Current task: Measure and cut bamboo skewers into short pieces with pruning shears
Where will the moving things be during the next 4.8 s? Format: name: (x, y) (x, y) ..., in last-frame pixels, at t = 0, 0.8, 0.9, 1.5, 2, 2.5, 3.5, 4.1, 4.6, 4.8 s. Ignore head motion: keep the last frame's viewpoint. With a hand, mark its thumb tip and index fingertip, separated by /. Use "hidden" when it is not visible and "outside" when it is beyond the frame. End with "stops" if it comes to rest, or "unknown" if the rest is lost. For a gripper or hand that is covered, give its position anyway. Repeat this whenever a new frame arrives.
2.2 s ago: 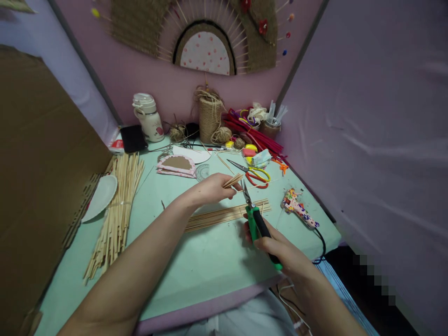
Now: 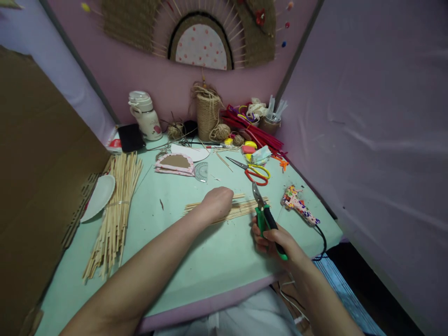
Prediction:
green and black pruning shears: (265, 217) (254, 221) (254, 221) (252, 220) (252, 220) (252, 221) (262, 217) stops
small bunch of bamboo skewers: (238, 197) (225, 174) (226, 175) (229, 178) (230, 180) (231, 181) (228, 181) (229, 180) (237, 196) (238, 197)
left hand: (227, 203)/(227, 206) (228, 188)/(235, 185) (229, 188)/(236, 187) (229, 192)/(238, 189) (230, 193)/(239, 191) (230, 194)/(240, 192) (230, 192)/(234, 195) (225, 189)/(228, 195) (227, 205)/(227, 208) (227, 206)/(227, 208)
right hand: (263, 233)/(255, 221) (256, 245)/(244, 224) (256, 245)/(244, 225) (255, 243)/(242, 221) (253, 242)/(241, 222) (253, 242)/(243, 225) (263, 236)/(254, 223) (263, 235)/(254, 221) stops

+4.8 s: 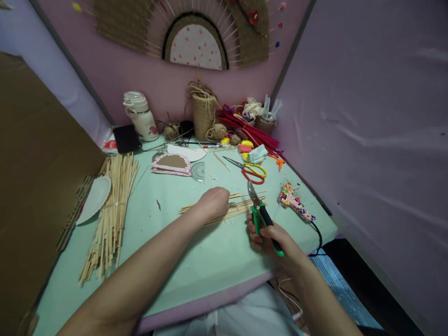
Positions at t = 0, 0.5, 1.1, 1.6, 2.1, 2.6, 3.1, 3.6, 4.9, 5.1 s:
green and black pruning shears: (260, 215) (261, 215) (253, 222) (250, 220) (250, 220) (249, 220) (249, 215) (259, 214) (248, 224) (247, 224)
small bunch of bamboo skewers: (234, 196) (227, 186) (221, 175) (227, 179) (228, 181) (227, 182) (227, 186) (230, 189) (217, 172) (220, 175)
left hand: (224, 205)/(224, 207) (221, 198)/(225, 196) (223, 188)/(230, 185) (225, 194)/(236, 191) (227, 194)/(236, 192) (226, 195)/(235, 192) (224, 197)/(228, 199) (224, 197)/(222, 200) (219, 187)/(224, 185) (220, 190)/(226, 188)
right hand: (261, 232)/(252, 218) (261, 231)/(251, 218) (254, 242)/(243, 224) (251, 240)/(240, 222) (250, 240)/(240, 226) (249, 239)/(243, 228) (248, 235)/(245, 225) (259, 230)/(250, 220) (250, 244)/(237, 225) (249, 243)/(235, 223)

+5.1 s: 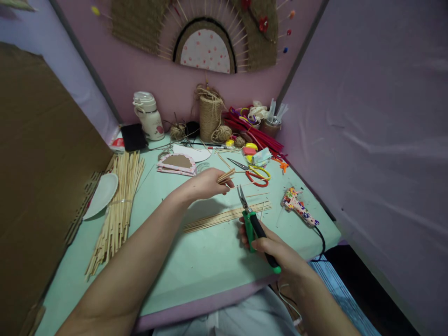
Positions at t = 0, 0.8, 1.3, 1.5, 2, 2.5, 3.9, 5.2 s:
green and black pruning shears: (252, 225) (253, 224) (254, 224) (254, 225) (261, 218) (268, 217) (254, 222) (253, 221)
small bunch of bamboo skewers: (226, 175) (233, 184) (234, 185) (235, 186) (235, 185) (238, 193) (230, 177) (236, 184)
left hand: (226, 191)/(232, 188) (230, 197)/(240, 195) (231, 198)/(240, 196) (230, 199)/(239, 197) (229, 197)/(234, 198) (231, 203)/(228, 206) (229, 191)/(236, 188) (232, 196)/(240, 193)
right hand: (254, 244)/(240, 224) (254, 241)/(241, 223) (252, 241)/(242, 226) (253, 242)/(247, 232) (258, 234)/(254, 224) (267, 233)/(259, 221) (256, 241)/(243, 221) (254, 237)/(242, 219)

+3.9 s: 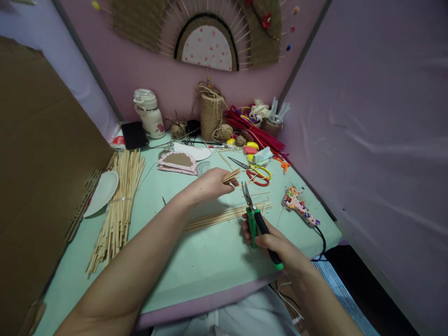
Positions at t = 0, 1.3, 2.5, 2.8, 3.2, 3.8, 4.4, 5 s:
green and black pruning shears: (255, 221) (255, 220) (269, 215) (273, 213) (274, 214) (270, 219) (256, 221) (254, 220)
small bunch of bamboo skewers: (231, 175) (237, 183) (237, 187) (237, 190) (241, 198) (231, 181) (225, 172) (232, 179)
left hand: (230, 190)/(237, 187) (233, 195)/(241, 193) (229, 195)/(234, 200) (229, 198)/(228, 202) (232, 206)/(228, 207) (226, 190)/(230, 189) (226, 185)/(236, 182) (229, 193)/(240, 191)
right hand: (257, 240)/(244, 220) (255, 236)/(243, 218) (264, 231)/(259, 219) (269, 228)/(263, 214) (273, 231)/(263, 214) (271, 238)/(256, 215) (258, 241)/(247, 224) (253, 237)/(242, 216)

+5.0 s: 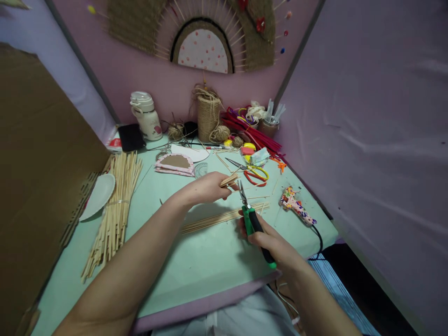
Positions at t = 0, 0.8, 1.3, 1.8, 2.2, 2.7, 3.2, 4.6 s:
green and black pruning shears: (251, 220) (251, 220) (251, 220) (258, 217) (264, 214) (264, 213) (262, 223) (249, 222)
small bunch of bamboo skewers: (229, 180) (230, 183) (232, 184) (230, 183) (233, 188) (239, 200) (224, 176) (230, 182)
left hand: (225, 194)/(237, 192) (228, 196)/(239, 193) (228, 197)/(240, 194) (227, 194)/(233, 197) (225, 196)/(226, 199) (234, 210)/(228, 210) (224, 190)/(227, 189) (227, 196)/(236, 193)

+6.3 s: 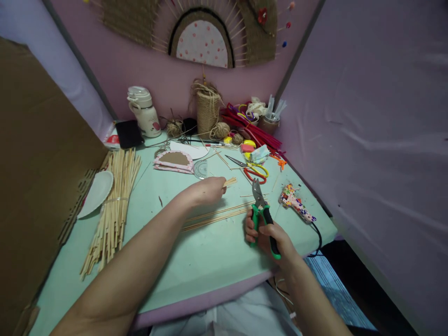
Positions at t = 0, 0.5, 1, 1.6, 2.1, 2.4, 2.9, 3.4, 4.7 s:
green and black pruning shears: (262, 214) (263, 213) (263, 214) (248, 216) (249, 216) (248, 216) (248, 217) (248, 218) (269, 198)
small bunch of bamboo skewers: (230, 182) (237, 197) (230, 183) (222, 170) (227, 178) (227, 179) (227, 179) (227, 181) (235, 186)
left hand: (222, 192)/(222, 195) (227, 205)/(225, 205) (224, 193)/(224, 194) (221, 181)/(231, 179) (225, 189)/(235, 187) (224, 190)/(235, 188) (223, 191)/(234, 189) (222, 192)/(233, 191) (238, 197)/(238, 199)
right hand: (260, 230)/(252, 215) (262, 230)/(254, 215) (263, 230)/(254, 214) (247, 232)/(238, 214) (247, 230)/(239, 215) (245, 231)/(237, 215) (243, 231)/(235, 218) (245, 233)/(239, 222) (254, 203)/(258, 194)

